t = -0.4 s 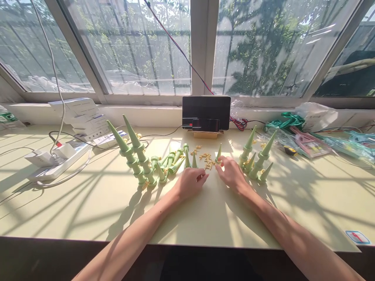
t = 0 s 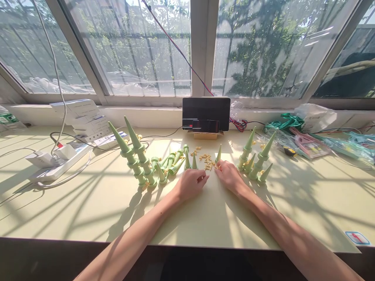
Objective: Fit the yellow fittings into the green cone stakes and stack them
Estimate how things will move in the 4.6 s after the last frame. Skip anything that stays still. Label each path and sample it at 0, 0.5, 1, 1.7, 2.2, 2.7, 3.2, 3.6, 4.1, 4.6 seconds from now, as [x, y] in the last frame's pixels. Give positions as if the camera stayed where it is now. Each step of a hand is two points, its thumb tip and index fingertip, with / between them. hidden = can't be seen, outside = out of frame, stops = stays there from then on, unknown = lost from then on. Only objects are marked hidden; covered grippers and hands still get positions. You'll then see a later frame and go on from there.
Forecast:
small yellow fitting: [216, 167] [216, 165] [210, 166] [208, 166] [207, 167] [209, 165] [210, 165] [209, 166] [212, 161] [213, 161]
left hand: [206, 176]/[200, 185] [205, 176]/[201, 184] [206, 172]/[207, 171] [205, 171]/[208, 168] [204, 170]/[207, 171] [195, 161]/[193, 155] [197, 165]/[197, 164] [199, 168]/[195, 173] [200, 161]/[199, 167] [201, 160]/[200, 165]
right hand: [217, 169]/[217, 169] [217, 164]/[219, 171] [211, 161]/[214, 174] [209, 163]/[211, 175] [207, 166]/[209, 175] [210, 163]/[213, 172] [210, 164]/[212, 172] [209, 164]/[211, 172] [212, 161]/[213, 169] [213, 161]/[214, 169]

